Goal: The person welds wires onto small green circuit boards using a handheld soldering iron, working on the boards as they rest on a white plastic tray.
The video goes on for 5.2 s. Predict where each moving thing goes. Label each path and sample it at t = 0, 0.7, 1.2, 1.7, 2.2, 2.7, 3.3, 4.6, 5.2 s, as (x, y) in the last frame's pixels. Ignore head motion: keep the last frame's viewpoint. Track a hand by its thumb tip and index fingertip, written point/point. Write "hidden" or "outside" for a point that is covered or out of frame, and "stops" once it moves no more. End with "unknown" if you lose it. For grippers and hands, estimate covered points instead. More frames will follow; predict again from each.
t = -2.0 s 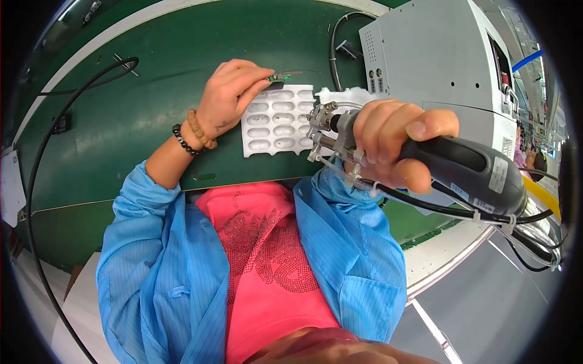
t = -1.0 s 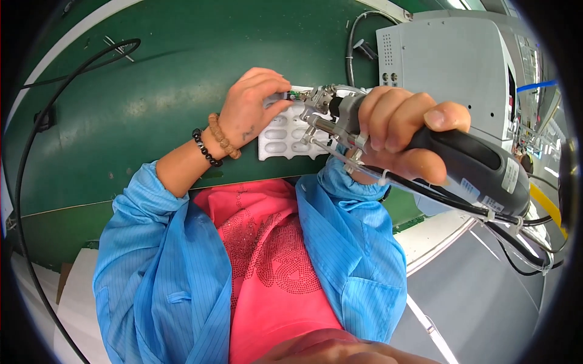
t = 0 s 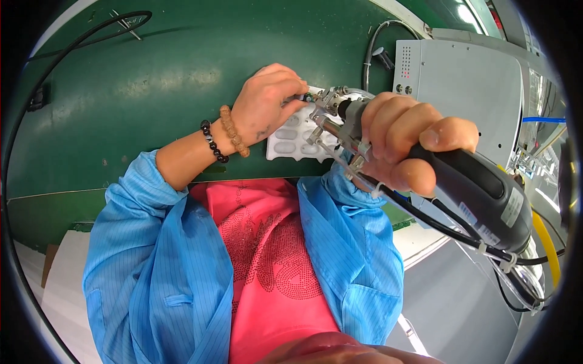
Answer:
handheld soldering iron: (426, 157) (455, 201) (451, 196) (443, 185) (441, 185) (438, 182) (434, 182) (444, 179) (438, 168)
small green circuit board: (307, 97) outside outside hidden hidden hidden hidden hidden hidden
left hand: (302, 104)/(304, 89) (323, 3)/outside (296, 127)/(307, 116) (295, 116)/(305, 108) (295, 117)/(302, 107) (295, 119)/(299, 108) stops
right hand: (413, 214)/(437, 135) (449, 250)/(468, 196) (438, 243)/(452, 178) (432, 241)/(451, 169) (422, 222)/(452, 162) (424, 218)/(444, 154) (425, 210)/(440, 151) (406, 175)/(442, 147) (404, 158)/(430, 131)

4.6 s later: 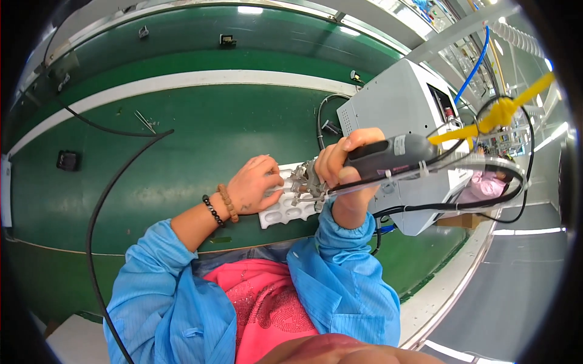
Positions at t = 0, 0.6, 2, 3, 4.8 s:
handheld soldering iron: (364, 161) (361, 160) (355, 168) (368, 164) (361, 174)
right hand: (333, 170)/(353, 144) (332, 164)/(344, 143) (327, 192)/(336, 158) (391, 162)/(379, 137) (398, 185)/(380, 150)

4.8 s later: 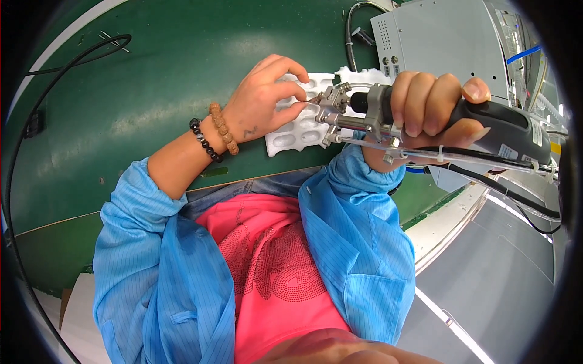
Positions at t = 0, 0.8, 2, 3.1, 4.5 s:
handheld soldering iron: (437, 113) (436, 112) (438, 110) (468, 134) (423, 59)
small green circuit board: hidden hidden hidden outside (292, 96)
right hand: (484, 148)/(473, 93) (482, 145)/(473, 92) (479, 142)/(468, 85) (489, 193)/(494, 132) (502, 144)/(465, 20)

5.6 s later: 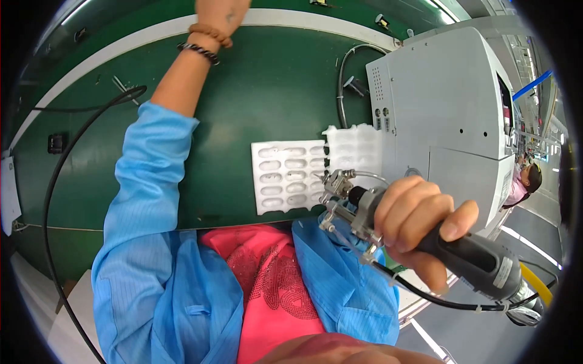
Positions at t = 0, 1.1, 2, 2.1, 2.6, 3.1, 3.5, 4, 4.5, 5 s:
handheld soldering iron: (428, 232) (412, 238) (372, 165) (373, 170) (386, 208) (388, 210) (390, 206) (384, 185) (364, 165) (364, 156)
small green circuit board: (319, 3) (293, 154) (290, 152) (286, 150) (290, 150) (290, 150) (293, 151) (289, 151) (291, 151) (295, 152)
left hand: outside (277, 161)/(284, 148) (281, 159)/(285, 145) (279, 160)/(283, 146) (283, 161)/(282, 153) (281, 162)/(287, 155) (284, 164)/(288, 155) (284, 159)/(282, 146) stops
right hand: (432, 302)/(450, 234) (431, 309)/(452, 242) (420, 255)/(413, 138) (424, 263)/(420, 153) (423, 298)/(433, 222) (427, 304)/(435, 229) (432, 301)/(438, 224) (437, 284)/(432, 178) (420, 266)/(410, 139) (420, 243)/(410, 134)

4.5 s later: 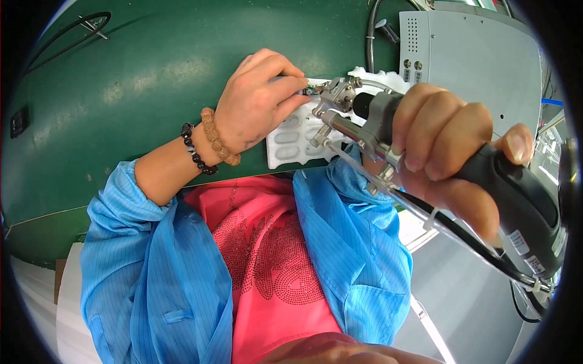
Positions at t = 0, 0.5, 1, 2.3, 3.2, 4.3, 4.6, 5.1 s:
handheld soldering iron: (451, 147) (460, 142) (473, 221) (467, 205) (429, 159) (477, 213) (484, 211) (484, 198)
small green circuit board: (310, 90) (315, 91) outside hidden hidden hidden hidden hidden
small green circuit board: hidden hidden hidden hidden hidden hidden outside (334, 32)
left hand: (297, 100)/(303, 85) (301, 102)/(302, 88) outside (291, 101)/(302, 84) (296, 100)/(303, 84) unknown
right hand: (477, 267)/(526, 160) (489, 251)/(523, 149) (467, 291)/(507, 237) (478, 275)/(518, 222) (457, 251)/(484, 174) (468, 269)/(500, 215) (464, 267)/(499, 208) (470, 261)/(508, 191)

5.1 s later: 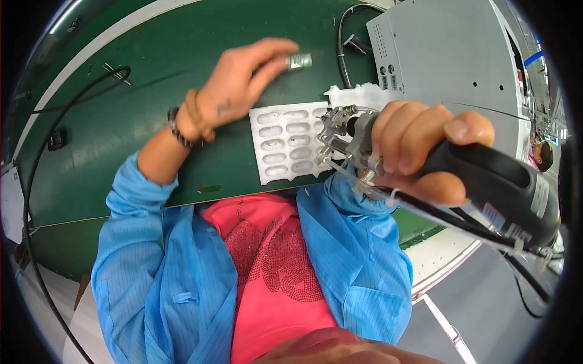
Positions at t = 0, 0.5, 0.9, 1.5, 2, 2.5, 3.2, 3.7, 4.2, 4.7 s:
handheld soldering iron: (437, 155) (416, 166) (394, 148) (369, 148) (344, 143) (348, 132) (421, 191) (447, 180) (431, 185) (417, 186)
small green circuit board: (298, 62) (299, 119) (294, 115) (289, 117) (290, 118) (292, 117) outside hidden hidden hidden
small green circuit board: hidden hidden hidden hidden hidden hidden outside outside (286, 64) (288, 119)
left hand: (280, 63)/(290, 47) (286, 126)/(295, 112) (281, 126)/(283, 109) (283, 127)/(281, 113) (283, 128)/(284, 114) (284, 128)/(284, 115) outside outside (276, 73)/(278, 58) (278, 126)/(282, 113)
right hand: (449, 236)/(464, 135) (451, 243)/(461, 141) (415, 174)/(425, 99) (437, 270)/(408, 137) (405, 263)/(373, 120) (422, 249)/(391, 127) (441, 282)/(462, 196) (440, 273)/(455, 182) (455, 280)/(473, 185) (457, 287)/(467, 196)

